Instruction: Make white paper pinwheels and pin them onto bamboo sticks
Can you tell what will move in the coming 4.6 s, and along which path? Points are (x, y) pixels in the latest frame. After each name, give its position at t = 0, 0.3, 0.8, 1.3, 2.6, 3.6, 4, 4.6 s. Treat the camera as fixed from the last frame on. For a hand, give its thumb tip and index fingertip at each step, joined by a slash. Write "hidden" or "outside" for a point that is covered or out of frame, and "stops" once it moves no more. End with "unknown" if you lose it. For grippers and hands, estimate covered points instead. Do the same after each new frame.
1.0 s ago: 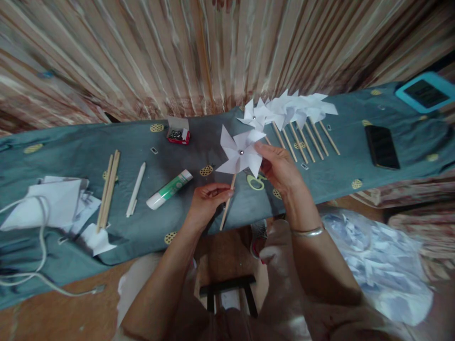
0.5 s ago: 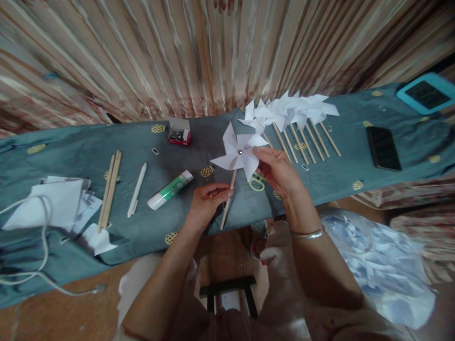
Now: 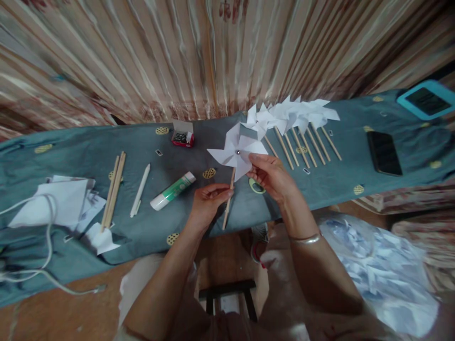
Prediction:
white paper pinwheel on a bamboo stick: (237, 154) (235, 152) (240, 156) (233, 151) (226, 147) (212, 132) (236, 117) (201, 140)
left hand: (239, 191)/(231, 189) (238, 190)/(231, 187) (241, 193)/(234, 190) (238, 189)/(230, 186) (233, 184)/(226, 181) (222, 177)/(218, 173) (226, 178)/(224, 175) (227, 176)/(222, 175)
right hand: (249, 156)/(246, 161) (251, 148)/(247, 158) (262, 142)/(262, 143) (254, 148)/(259, 151) (232, 172)/(235, 175) (221, 188)/(223, 189) (241, 172)/(245, 176) (223, 192)/(224, 193)

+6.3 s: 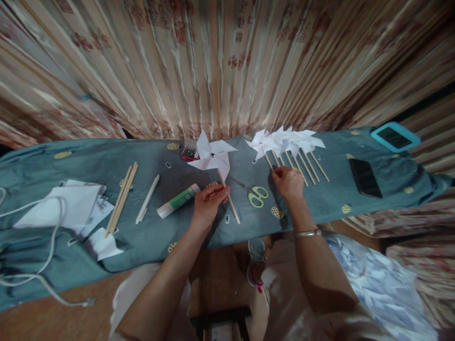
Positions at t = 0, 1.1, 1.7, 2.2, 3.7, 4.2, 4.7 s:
white paper pinwheel on a bamboo stick: (213, 157) (222, 148) (254, 142) (254, 144) (255, 148) stops
left hand: (232, 190)/(228, 188) (233, 188)/(228, 182) (232, 189)/(228, 184) (233, 190)/(229, 185) (226, 266)/(233, 262) unknown
right hand: (274, 173)/(273, 175) (234, 194)/(236, 198) (261, 175)/(262, 177) (262, 174)/(264, 177) (219, 194)/(219, 195) stops

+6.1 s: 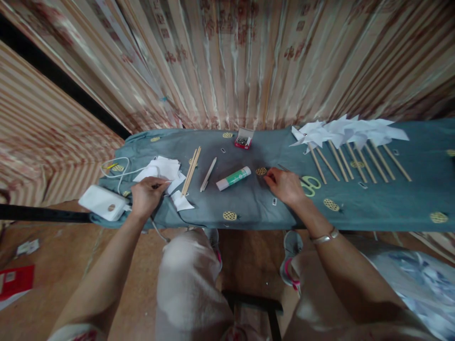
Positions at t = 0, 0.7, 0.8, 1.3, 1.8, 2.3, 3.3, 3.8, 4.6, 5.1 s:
white paper square: (166, 170) (166, 172) (166, 171) (204, 155) (277, 190) (276, 189) (271, 190) (270, 187) (270, 187) (274, 188)
left hand: (167, 183)/(167, 184) (165, 185)/(168, 188) (164, 183)/(166, 184) (193, 171)/(194, 170) (274, 207)/(278, 204) (279, 199)/(277, 194) (261, 194)/(261, 186) (275, 209)/(284, 197) (280, 219)/(277, 198) (276, 219)/(275, 199)
right hand: (267, 178)/(267, 178) (267, 177)/(267, 178) (267, 177)/(267, 178) (268, 177)/(266, 178) (300, 182)/(293, 182) (283, 197)/(280, 199) (280, 187)/(279, 189) (281, 186)/(279, 189) (282, 185)/(279, 187) (286, 193)/(291, 177)

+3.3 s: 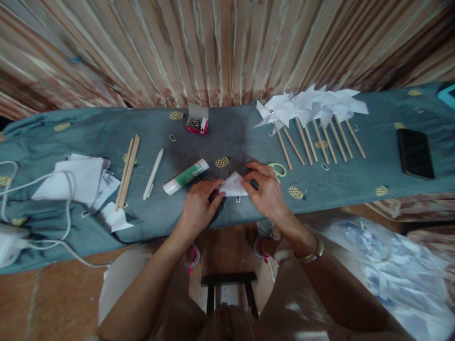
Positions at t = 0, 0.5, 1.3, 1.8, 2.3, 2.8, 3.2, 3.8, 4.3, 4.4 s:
white paper square: (233, 187) (231, 184) (231, 184) (236, 185) (237, 186) (234, 191) (243, 201) (247, 196) (244, 198) (245, 200)
left hand: (222, 193)/(223, 183) (237, 210)/(246, 195) (244, 219)/(240, 194) (240, 220)/(239, 196) (215, 218)/(215, 198) (221, 204)/(223, 183) (234, 198)/(247, 179) (233, 199)/(239, 201) (230, 212)/(237, 208) (232, 214)/(238, 212)
right hand: (244, 181)/(242, 184) (245, 180)/(242, 184) (245, 179)/(242, 182) (250, 189)/(254, 169) (265, 191)/(267, 172) (244, 188)/(246, 188) (244, 196)/(244, 200) (266, 197)/(257, 188) (258, 204)/(249, 202) (260, 207)/(252, 206)

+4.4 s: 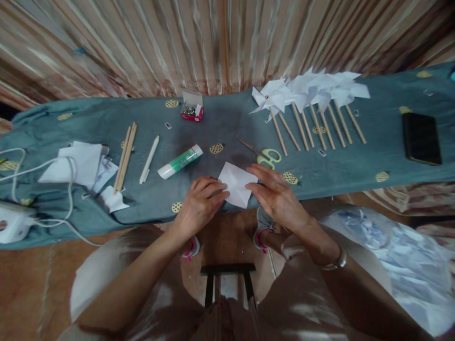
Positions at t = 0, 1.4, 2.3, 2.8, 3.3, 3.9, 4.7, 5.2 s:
white paper square: (237, 184) (234, 177) (236, 179) (233, 181) (232, 180) (235, 173) (210, 126) (201, 122)
green-handled scissors: (262, 155) (262, 155) (262, 155) (262, 155) (262, 155) (262, 155) (252, 159) (234, 170)
left hand: (224, 198)/(230, 196) (240, 210)/(243, 186) (235, 211)/(237, 187) (208, 212)/(212, 198) (210, 191)/(211, 178) (231, 174)/(222, 175) (202, 128)/(199, 130) (194, 126)/(193, 131)
right hand: (252, 190)/(244, 191) (247, 177)/(248, 182) (248, 181)/(253, 180) (260, 179)/(258, 181) (249, 185)/(248, 185) (262, 171)/(255, 161) (249, 162)/(254, 155) (230, 175)/(224, 172)

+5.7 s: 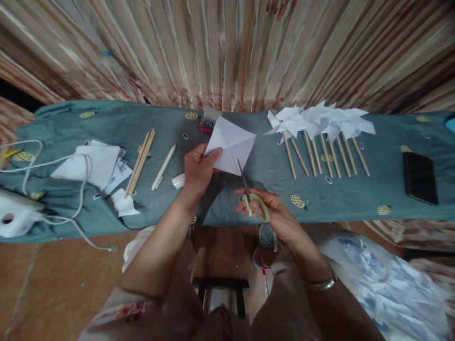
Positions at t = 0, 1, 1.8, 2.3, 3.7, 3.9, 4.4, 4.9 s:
white paper square: (230, 146) (231, 147) (234, 150) (235, 150) (239, 154) (239, 154) (238, 154) (226, 144)
green-handled scissors: (249, 195) (248, 196) (250, 196) (250, 196) (250, 196) (250, 196) (251, 196) (267, 196)
left hand: (222, 149)/(220, 152) (223, 150)/(219, 154) (226, 152)/(223, 153) (227, 154)/(224, 155) (231, 156)/(227, 157) (231, 156)/(227, 157) (231, 157)/(228, 157) (221, 149)/(217, 152)
right hand: (244, 203)/(237, 195) (242, 205)/(237, 197) (241, 204)/(238, 197) (241, 205)/(238, 198) (241, 203)/(239, 197) (241, 203)/(240, 198) (241, 203)/(239, 199) (260, 206)/(256, 202)

